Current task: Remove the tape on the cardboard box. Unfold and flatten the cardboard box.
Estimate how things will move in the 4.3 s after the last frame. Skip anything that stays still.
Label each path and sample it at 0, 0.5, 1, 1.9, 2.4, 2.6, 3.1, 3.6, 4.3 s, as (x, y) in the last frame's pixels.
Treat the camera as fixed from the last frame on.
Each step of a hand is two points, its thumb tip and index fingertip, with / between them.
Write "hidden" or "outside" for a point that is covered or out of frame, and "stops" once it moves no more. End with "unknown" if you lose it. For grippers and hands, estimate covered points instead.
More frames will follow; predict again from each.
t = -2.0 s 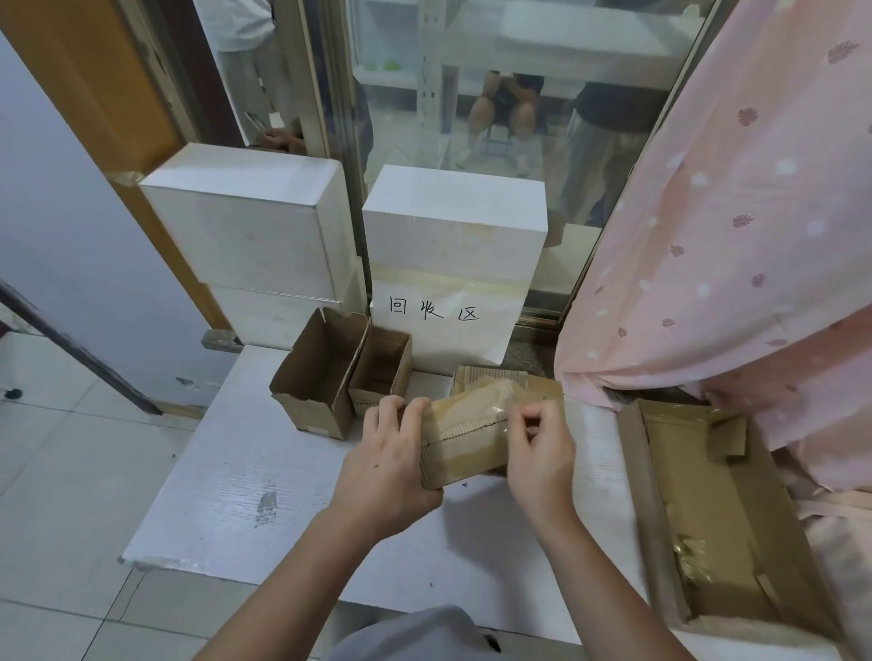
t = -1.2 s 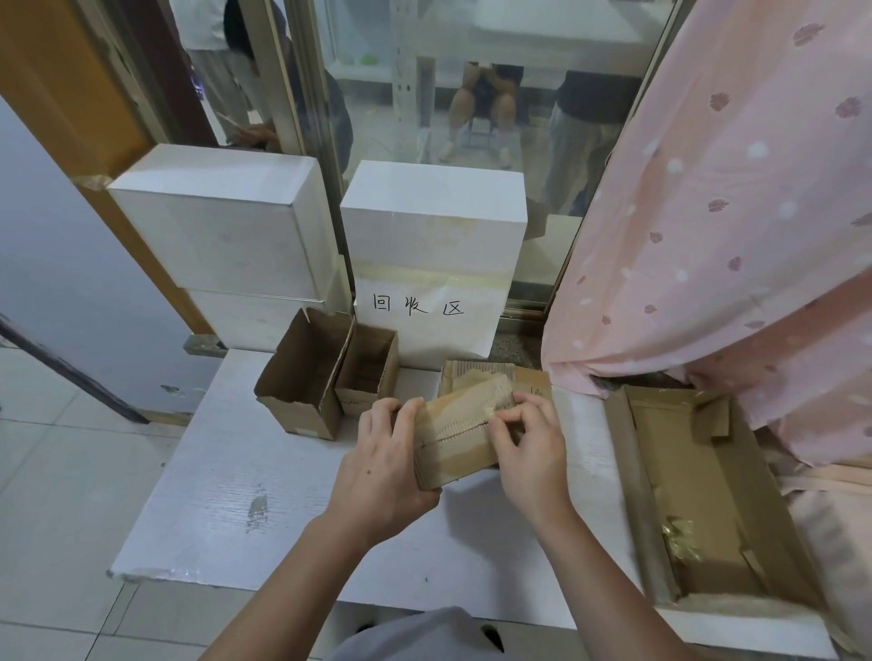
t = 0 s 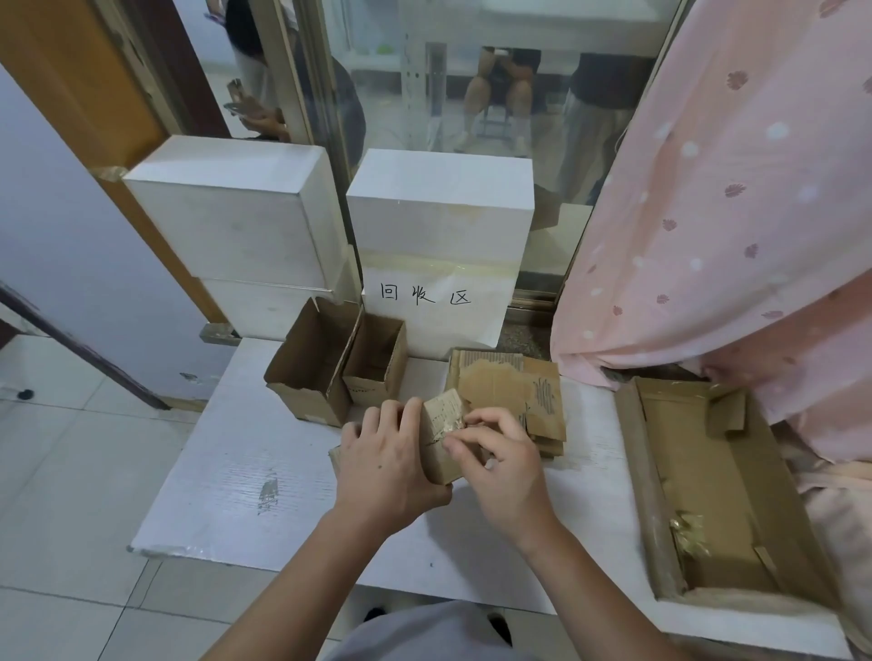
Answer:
small brown cardboard box with torn surface: (420, 442) (459, 448) (490, 430) (572, 423) (608, 428) (610, 434) (607, 433) (620, 447) (624, 473)
strip of clear tape: (451, 429) (514, 422) (537, 414) (635, 416) (672, 424) (676, 432) (681, 433) (691, 456) (713, 499)
left hand: (450, 481)/(418, 415) (487, 498)/(456, 418) (514, 481)/(476, 398) (579, 481)/(561, 390) (616, 480)/(599, 390) (618, 489)/(605, 397) (613, 489)/(602, 397) (631, 500)/(619, 414) (634, 526)/(638, 442)
right hand: (448, 444)/(449, 432) (520, 425)/(524, 433) (538, 429)/(538, 405) (631, 430)/(631, 426) (675, 438)/(676, 431) (670, 443)/(685, 426) (676, 444)/(685, 424) (688, 461)/(695, 447) (710, 502)/(713, 489)

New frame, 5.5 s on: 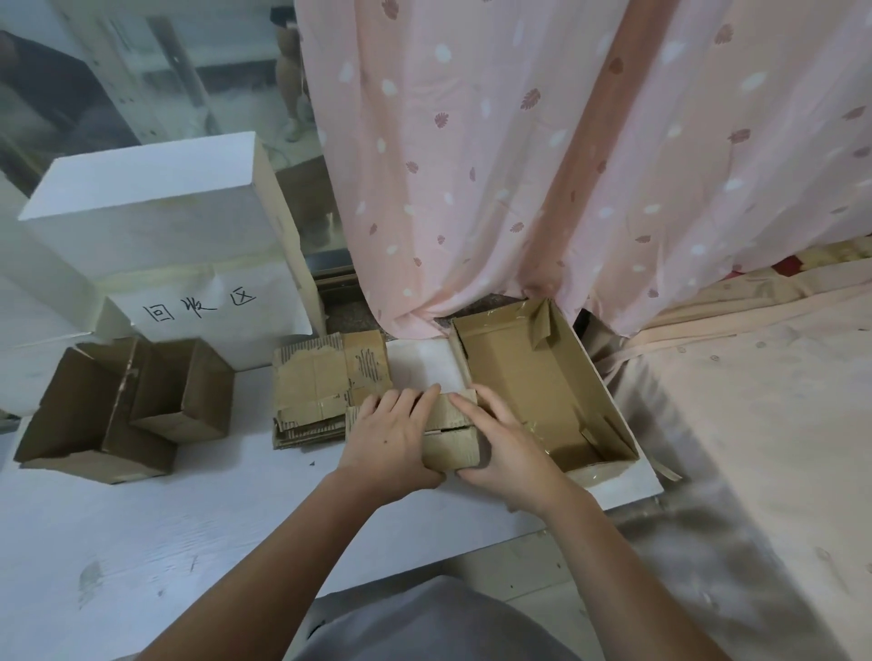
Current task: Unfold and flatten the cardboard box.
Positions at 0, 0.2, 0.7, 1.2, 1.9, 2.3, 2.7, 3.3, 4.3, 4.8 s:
small brown cardboard box with torn surface: (424, 431) (412, 408) (356, 420) (327, 433) (264, 410) (243, 411) (244, 418) (250, 415) (239, 417) (208, 423)
left hand: (446, 474)/(433, 385) (424, 450)/(381, 370) (306, 406)/(289, 390) (312, 484)/(261, 399) (249, 462)/(192, 380) (226, 470)/(165, 376) (229, 488)/(164, 370) (233, 420)/(169, 360) (171, 433)/(160, 378) (142, 414)/(129, 372)
right hand: (453, 468)/(450, 393) (453, 451)/(451, 373) (394, 392)/(389, 365) (365, 468)/(361, 366) (314, 451)/(320, 352) (280, 465)/(309, 349) (273, 481)/(308, 340) (245, 444)/(309, 340) (313, 391)/(320, 334) (244, 524)/(264, 363)

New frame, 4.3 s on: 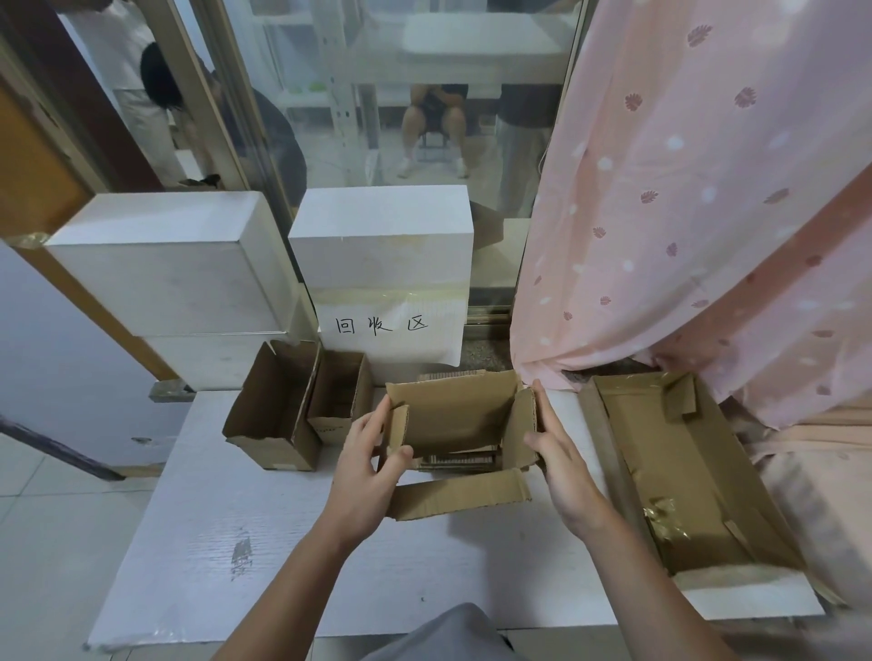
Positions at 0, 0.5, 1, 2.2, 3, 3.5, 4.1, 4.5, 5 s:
small brown cardboard box with torn surface: (456, 443) (439, 444) (448, 434) (457, 439) (435, 494) (471, 448) (472, 424) stops
left hand: (405, 445)/(390, 393) (378, 423)/(364, 382) (396, 435)/(388, 383) (391, 429)/(399, 392) (388, 495)/(361, 413) (443, 472)/(411, 389) (447, 445)/(419, 382) (450, 440)/(439, 381) (449, 440)/(449, 390)
right hand: (523, 432)/(533, 379) (483, 550)/(495, 399) (493, 462)/(517, 378) (507, 431)/(532, 380) (491, 553)/(500, 438) (514, 489)/(523, 398) (513, 452)/(516, 386) (509, 450)/(511, 384) (488, 437)/(489, 398)

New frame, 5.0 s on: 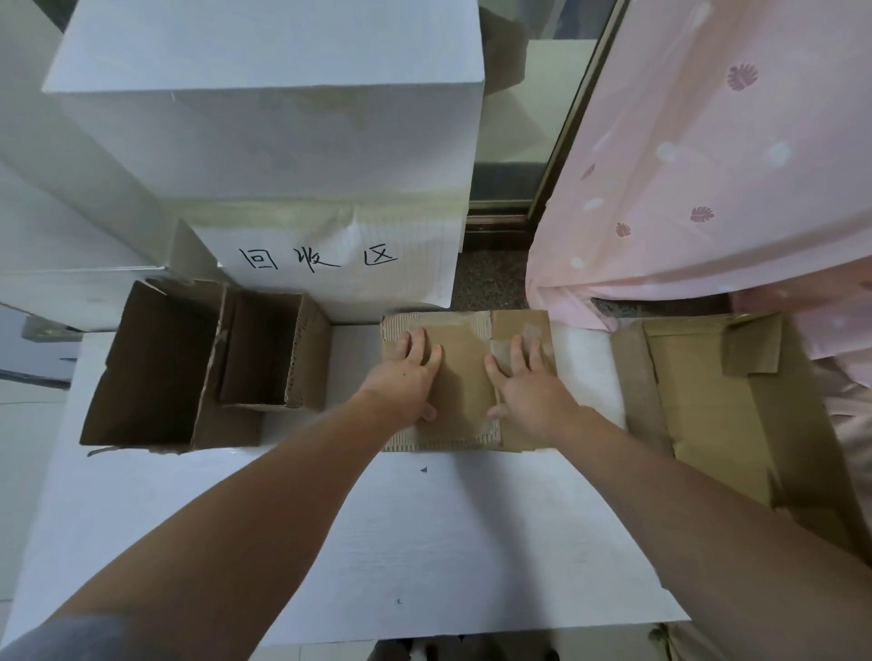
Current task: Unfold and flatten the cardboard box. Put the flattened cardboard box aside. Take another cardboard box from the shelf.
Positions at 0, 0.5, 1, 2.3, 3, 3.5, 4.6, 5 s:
small brown cardboard box with torn surface: (467, 380) (466, 372) (467, 366) (514, 355) stops
taller brown cardboard box with notched flap: (163, 367) (163, 367) (163, 367) (163, 367) (174, 382) (35, 481) (257, 388) (362, 517)
left hand: (434, 408)/(435, 337) (430, 404)/(436, 337) (427, 409)/(419, 366) (66, 519)/(52, 447) (118, 495)/(108, 424) outside (213, 658)/(126, 411) outside/(220, 485)
right hand: (487, 406)/(491, 348) (487, 408)/(491, 350) (487, 407)/(480, 354) (164, 508)/(206, 447) (145, 487)/(208, 423) (4, 526)/outside outside/(271, 373) (313, 567)/(420, 392)

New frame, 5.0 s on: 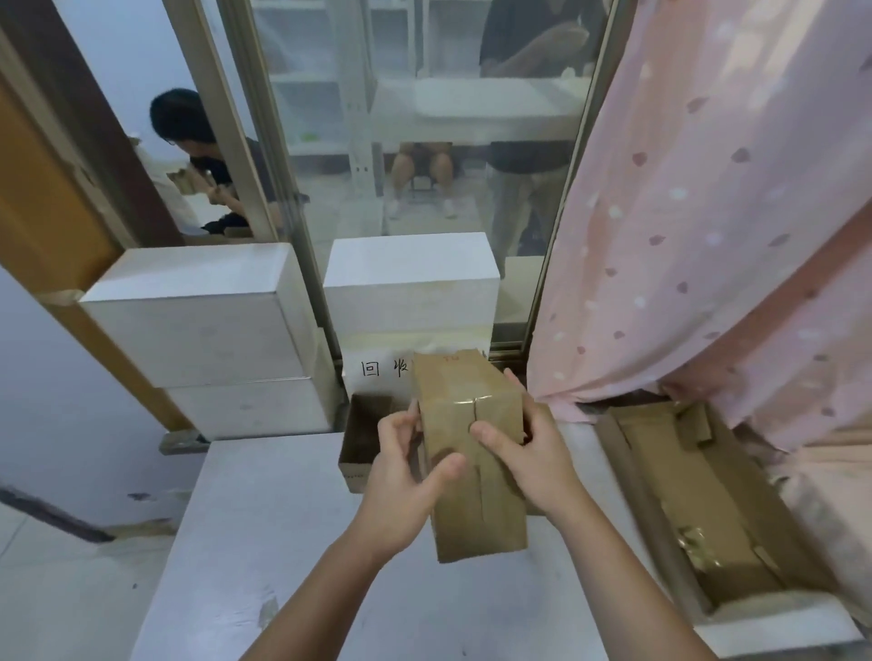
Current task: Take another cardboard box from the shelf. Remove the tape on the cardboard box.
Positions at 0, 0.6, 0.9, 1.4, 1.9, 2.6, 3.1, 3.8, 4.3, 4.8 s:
taller brown cardboard box with notched flap: (470, 454) (489, 480) (539, 468) (540, 508) (533, 495) (523, 490) (524, 497) (514, 496) (509, 503) (507, 506)
left hand: (468, 456)/(424, 412) (465, 433)/(459, 424) (555, 483)/(519, 405) (541, 476)/(504, 410) (597, 496)/(496, 385) (581, 485)/(504, 379) (579, 487)/(504, 381) (568, 485)/(492, 382) (567, 492)/(486, 386) (567, 495)/(482, 389)
right hand: (471, 426)/(501, 366) (496, 548)/(502, 425) (553, 460)/(557, 399) (542, 468)/(550, 422) (541, 434)/(544, 424) (531, 414)/(528, 415) (520, 420)/(538, 426) (525, 406)/(519, 422) (525, 410)/(518, 428) (517, 417)/(505, 417)

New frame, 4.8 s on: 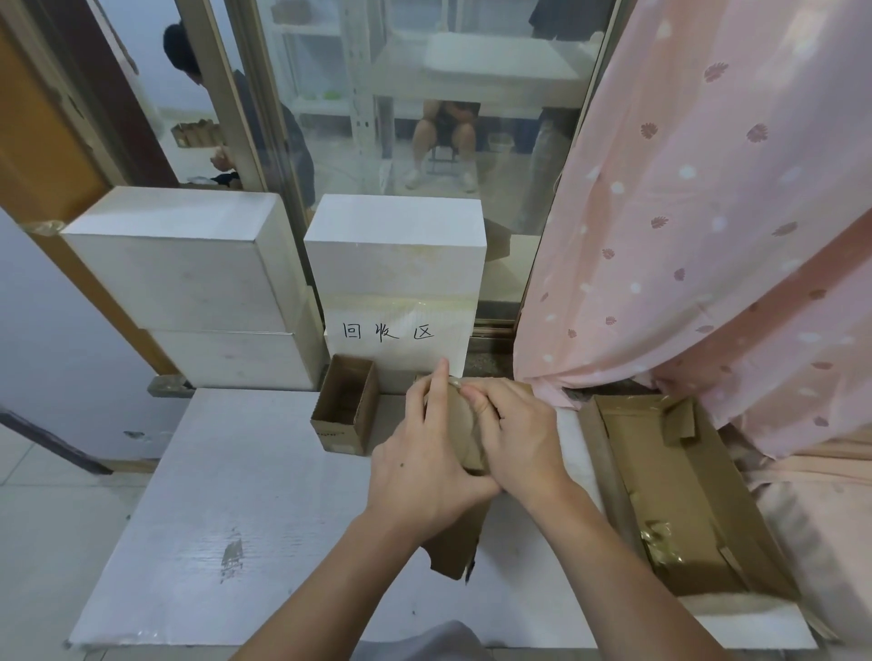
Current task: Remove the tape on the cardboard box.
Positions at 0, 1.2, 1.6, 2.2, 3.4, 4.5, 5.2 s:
taller brown cardboard box with notched flap: (456, 474) (450, 464) (450, 469) (460, 404) (463, 421) (463, 433) (473, 477)
left hand: (512, 469)/(439, 354) (480, 461)/(425, 363) (493, 461)/(440, 379) (469, 460)/(434, 381) (467, 479)/(430, 392) (451, 498)/(412, 406) (476, 498)/(437, 401)
right hand: (472, 386)/(464, 387) (446, 422)/(450, 376) (461, 393)/(453, 399) (439, 407)/(432, 398) (436, 416)/(429, 410) (436, 431)/(434, 405) (473, 437)/(480, 443)

